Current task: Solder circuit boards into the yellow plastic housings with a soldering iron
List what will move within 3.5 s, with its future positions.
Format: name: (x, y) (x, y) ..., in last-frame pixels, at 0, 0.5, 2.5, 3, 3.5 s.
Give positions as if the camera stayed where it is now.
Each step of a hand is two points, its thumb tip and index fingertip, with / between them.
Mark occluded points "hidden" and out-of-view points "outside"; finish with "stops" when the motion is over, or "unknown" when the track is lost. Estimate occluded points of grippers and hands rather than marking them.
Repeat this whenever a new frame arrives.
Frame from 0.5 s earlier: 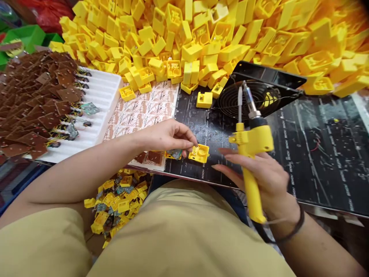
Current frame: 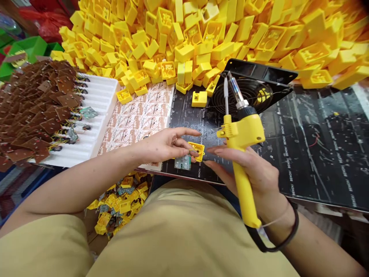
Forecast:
yellow soldering iron: (241, 135) (223, 123) (231, 173) (245, 171) hidden
small green circuit board with wires: (183, 162) (173, 163) hidden hidden hidden
left hand: (190, 156)/(201, 136) (187, 154)/(193, 156) (186, 143)/(185, 144) stops
right hand: (209, 163)/(214, 154) (197, 152)/(199, 145) (233, 185)/(239, 185) (252, 188)/(259, 188) unknown

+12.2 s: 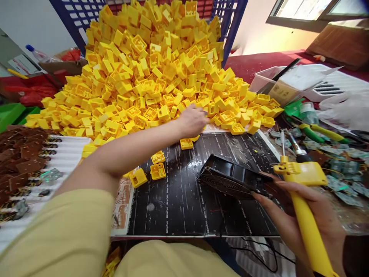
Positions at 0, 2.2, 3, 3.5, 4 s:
yellow soldering iron: hidden (332, 174) (224, 193) (159, 184) (183, 188)
black fan: hidden (251, 165) (193, 145) stops
yellow plastic housing: hidden hidden (142, 202) (146, 199) (171, 212)
left hand: (201, 126)/(198, 128) (185, 173)/(192, 159) (111, 192)/(115, 187) (133, 196)/(138, 183) (132, 201)/(133, 189)

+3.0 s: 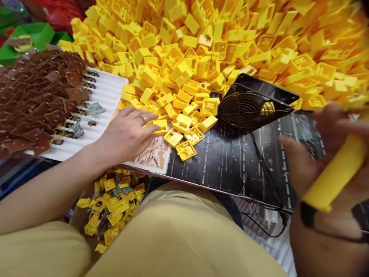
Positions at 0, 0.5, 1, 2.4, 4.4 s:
yellow soldering iron: (349, 154) (209, 137) (238, 146) (204, 146) (221, 140)
yellow plastic housing: (186, 150) (191, 148) (217, 166) (186, 160) hidden
small green circuit board with wires: (95, 109) (95, 109) (95, 109) (95, 109) (140, 134)
left hand: (156, 134)/(158, 131) (174, 144)/(177, 133) (172, 148)/(172, 139) (149, 143)/(152, 130) (140, 130)/(139, 121)
right hand: (273, 147)/(317, 121) (193, 159)/(192, 148) (206, 172)/(217, 157) (190, 172)/(190, 158) (204, 159)/(196, 152)

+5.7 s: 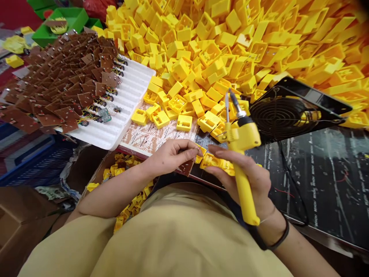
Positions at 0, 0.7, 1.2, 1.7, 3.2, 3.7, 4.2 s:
yellow soldering iron: (241, 140) (233, 135) hidden hidden hidden (245, 177) (240, 177)
left hand: (207, 153)/(202, 158) (194, 154)/(192, 157) (188, 147)/(187, 149) (188, 142)/(183, 145) (184, 148)/(181, 151) (182, 150)/(180, 153) (189, 144)/(187, 145)
right hand: (204, 168)/(213, 155) (207, 161)/(212, 156) unknown

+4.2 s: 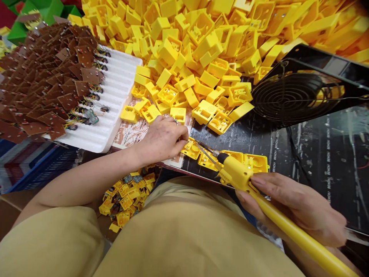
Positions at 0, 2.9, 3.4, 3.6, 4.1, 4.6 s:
yellow soldering iron: (238, 174) hidden hidden (298, 190) (274, 201) hidden
left hand: (184, 139)/(182, 140) (190, 145)/(191, 146) (196, 149)/(197, 154) (197, 152)/(195, 155) (195, 155)/(194, 161) (199, 155)/(198, 158)

